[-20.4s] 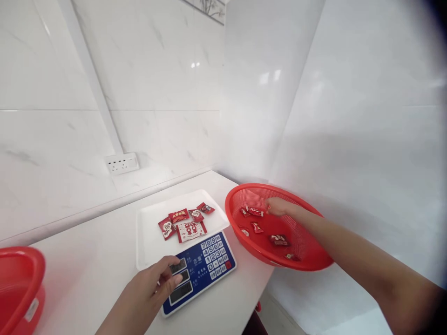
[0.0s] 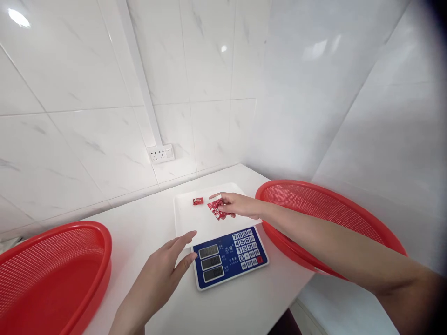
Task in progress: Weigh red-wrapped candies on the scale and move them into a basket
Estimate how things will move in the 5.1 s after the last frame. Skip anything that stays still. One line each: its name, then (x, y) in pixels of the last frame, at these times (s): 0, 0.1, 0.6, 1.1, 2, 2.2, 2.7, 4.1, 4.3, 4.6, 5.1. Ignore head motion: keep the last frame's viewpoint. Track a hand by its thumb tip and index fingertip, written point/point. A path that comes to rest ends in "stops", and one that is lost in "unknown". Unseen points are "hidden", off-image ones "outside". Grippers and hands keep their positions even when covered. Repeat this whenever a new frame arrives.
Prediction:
red candy packet with white emblem: (217, 209) (215, 215) (202, 244) (198, 241) (219, 237) (223, 206) (226, 223) stops
small red and cream candy: (284, 221) (284, 221) (284, 221) (284, 221) (284, 221) (284, 221) (284, 221) (284, 226) (281, 221) (279, 217) (273, 207)
left hand: (192, 250)/(196, 233) (191, 246)/(194, 231) (191, 240)/(192, 255) (208, 253)/(216, 269) (199, 250)/(198, 263) (191, 241)/(190, 252) (191, 241)/(191, 250) (196, 243)/(192, 244) stops
right hand: (217, 210)/(207, 201) (216, 214)/(203, 206) (206, 248)/(201, 243) (201, 248)/(212, 251) (217, 223)/(241, 233) (222, 206)/(234, 214) (270, 207)/(275, 213) (281, 230)/(280, 228) unknown

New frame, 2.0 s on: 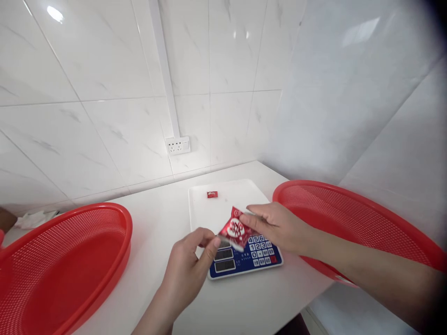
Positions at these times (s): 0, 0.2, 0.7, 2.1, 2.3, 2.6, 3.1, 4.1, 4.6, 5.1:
red candy packet with white emblem: (235, 230) (240, 200) (241, 218) stops
small red and cream candy: (304, 222) (304, 222) (304, 222) (303, 228) (300, 223) (298, 218) (294, 206) (239, 241) (243, 247) (215, 213)
bunch of red wrapped candies: hidden hidden (312, 236) (308, 229) hidden hidden hidden (270, 259) (278, 257) (263, 240)
left hand: (217, 239)/(215, 252) (209, 230)/(207, 241) (209, 230)/(208, 239) (213, 233)/(208, 234) (213, 234)/(207, 234) (213, 235)/(207, 234) (214, 232)/(209, 233) (239, 243)/(230, 255) (244, 251)/(242, 272) (211, 212)/(213, 224)
right hand: (237, 215)/(262, 228) (241, 200)/(252, 209) (291, 207)/(295, 213) (299, 231)/(297, 229) unknown

